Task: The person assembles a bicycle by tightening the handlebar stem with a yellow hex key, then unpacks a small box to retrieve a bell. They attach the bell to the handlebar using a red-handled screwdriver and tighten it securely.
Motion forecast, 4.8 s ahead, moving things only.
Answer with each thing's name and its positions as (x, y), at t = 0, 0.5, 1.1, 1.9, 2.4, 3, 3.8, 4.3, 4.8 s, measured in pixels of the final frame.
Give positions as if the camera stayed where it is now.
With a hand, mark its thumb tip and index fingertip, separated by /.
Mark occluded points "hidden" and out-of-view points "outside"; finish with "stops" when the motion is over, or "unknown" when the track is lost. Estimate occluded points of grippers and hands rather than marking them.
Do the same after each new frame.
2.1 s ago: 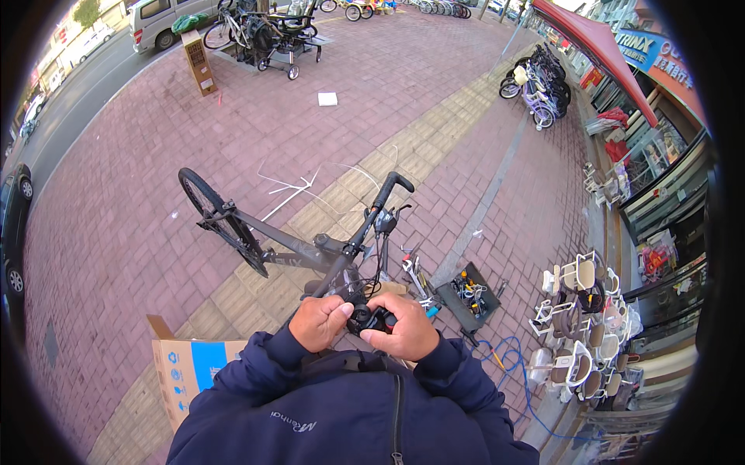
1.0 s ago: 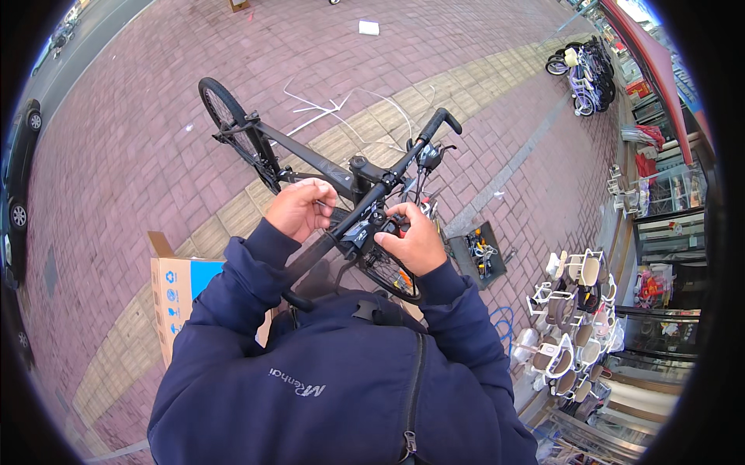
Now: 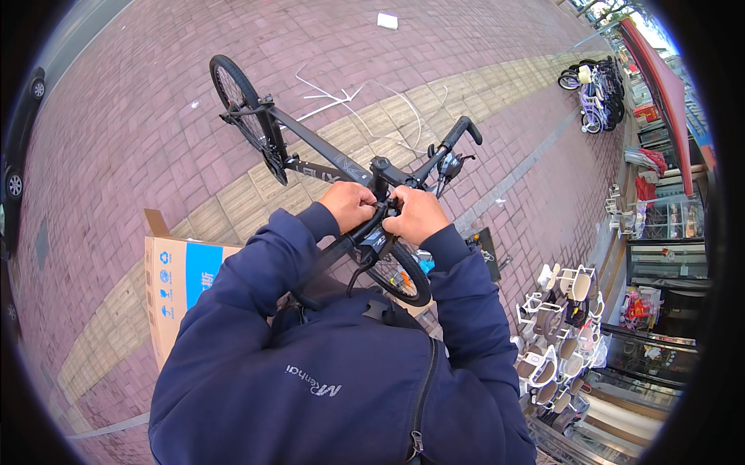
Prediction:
left hand: (371, 211)/(371, 204) (369, 212)/(367, 213) (376, 205)/(382, 203) (376, 244)/(389, 235) (361, 211)/(369, 189) (366, 224)/(369, 202) (383, 209)/(366, 204) (382, 213)/(370, 201) (383, 218)/(377, 202)
right hand: (387, 222)/(394, 204) (381, 224)/(390, 211) (393, 220)/(393, 211) (384, 262)/(386, 249) (401, 271)/(407, 268) (396, 271)/(400, 268) (393, 264)/(395, 260) (395, 263)/(398, 260) (383, 253)/(383, 254)

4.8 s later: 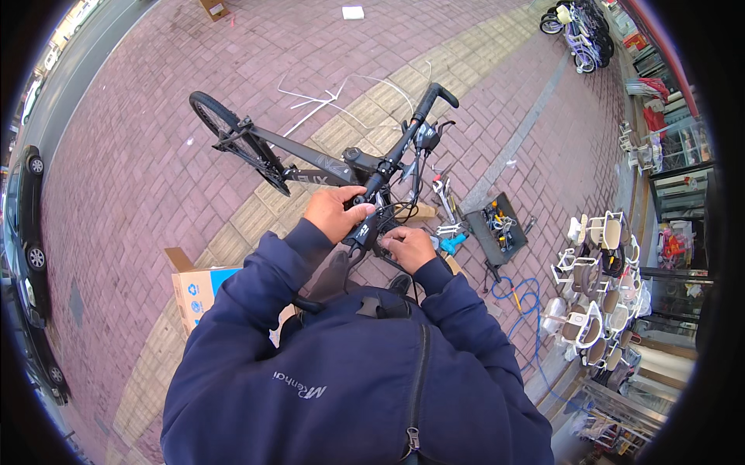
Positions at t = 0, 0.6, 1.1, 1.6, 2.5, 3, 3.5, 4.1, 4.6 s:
small black bicycle bell: (359, 202) (349, 208) stops
red-handled screwdriver: hidden hidden hidden hidden hidden hidden hidden (371, 246) (395, 254)
left hand: (369, 207)/(362, 193) (347, 202)/(353, 205) (356, 216)/(355, 202) (354, 214)/(351, 202) (352, 215)/(351, 209) (352, 215)/(351, 209) (347, 208)/(352, 209) (343, 210)/(349, 208) (342, 212)/(347, 207)
right hand: (383, 242)/(385, 243) (355, 232)/(351, 225) (355, 237)/(349, 224) (357, 238)/(350, 222) (358, 235)/(355, 219) (360, 237)/(353, 221) (356, 230)/(354, 215) (361, 230)/(357, 215) (411, 245)/(402, 248)

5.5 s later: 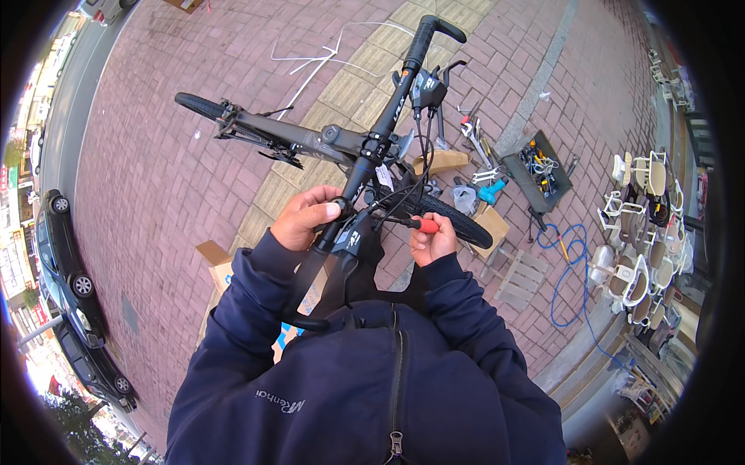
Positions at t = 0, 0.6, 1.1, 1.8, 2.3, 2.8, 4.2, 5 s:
small black bicycle bell: (339, 207) (338, 208) (338, 210) (337, 210) (337, 210) (338, 211) (344, 206) (353, 196)
red-handled screwdriver: (417, 223) (399, 217) (401, 217) (401, 218) (388, 218) (382, 219) (386, 219) (393, 215)
left hand: (334, 208)/(346, 195) (330, 208)/(342, 195) (332, 208)/(342, 194) (335, 210)/(343, 195) (332, 211)/(341, 196) (334, 211)/(341, 198) (340, 208)/(352, 192) (349, 198)/(358, 192)
right hand: (436, 214)/(429, 217) (421, 201)/(402, 210) (414, 205)/(407, 209) (413, 206)/(407, 210) (402, 197)/(386, 210) (393, 204)/(372, 205) (395, 207)/(379, 206) (397, 201)/(383, 207)

